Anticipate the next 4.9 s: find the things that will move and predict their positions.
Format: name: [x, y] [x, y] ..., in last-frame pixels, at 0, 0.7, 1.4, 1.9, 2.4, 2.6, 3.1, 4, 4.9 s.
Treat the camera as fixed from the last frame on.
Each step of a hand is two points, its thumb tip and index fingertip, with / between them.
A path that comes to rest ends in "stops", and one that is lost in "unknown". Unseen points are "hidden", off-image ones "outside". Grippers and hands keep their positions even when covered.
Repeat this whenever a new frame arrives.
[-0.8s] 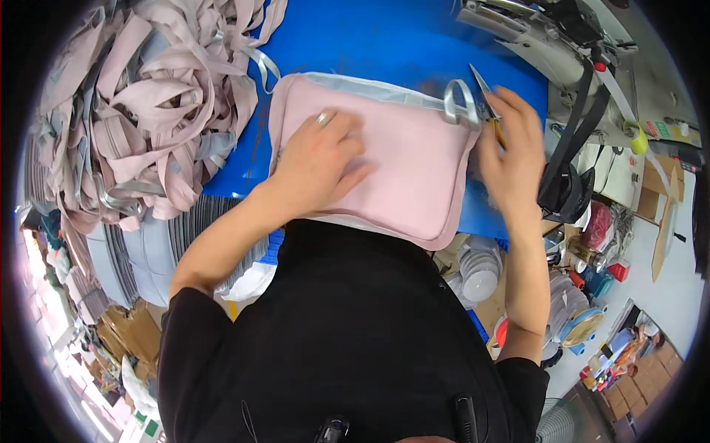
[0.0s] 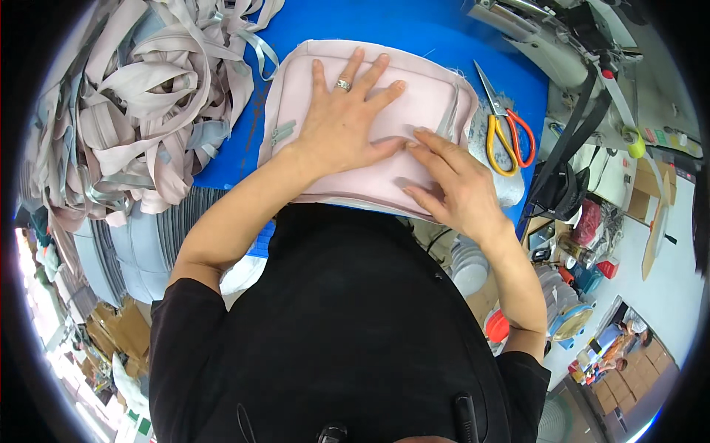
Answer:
pink fabric bag panel: [366, 127] [358, 142] [358, 142] [358, 142] [358, 142] [358, 142] [461, 191] [375, 119] hidden
light blue-grey fabric panel: hidden [86, 282] [81, 262] [250, 288] [317, 260] [346, 231] [359, 146] [347, 210] [450, 32]
left hand: [389, 138]/[402, 85] [128, 236]/[119, 229] [96, 271]/[84, 260] [294, 313]/[300, 296] [295, 130]/[295, 136] [289, 110]/[288, 116] [305, 51]/[298, 49] [298, 109]/[278, 111] outside
right hand: [415, 183]/[417, 146] [593, 335]/[645, 293] unknown

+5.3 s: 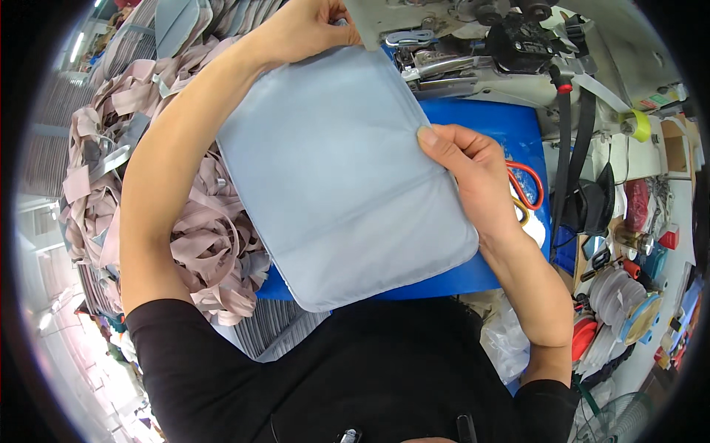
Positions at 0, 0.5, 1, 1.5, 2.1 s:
light blue-grey fabric panel: [346, 179] [345, 153] [352, 115] [353, 103] [309, 93]
left hand: [369, 37]/[385, 14] [402, 26]/[406, 9] [346, 12]/[326, 3] [394, 150]/[393, 143] [405, 106]/[412, 100]
right hand: [423, 133]/[412, 140] [426, 120]/[412, 124] [411, 82]/[402, 90] [402, 139]/[412, 128] [405, 104]/[402, 93]

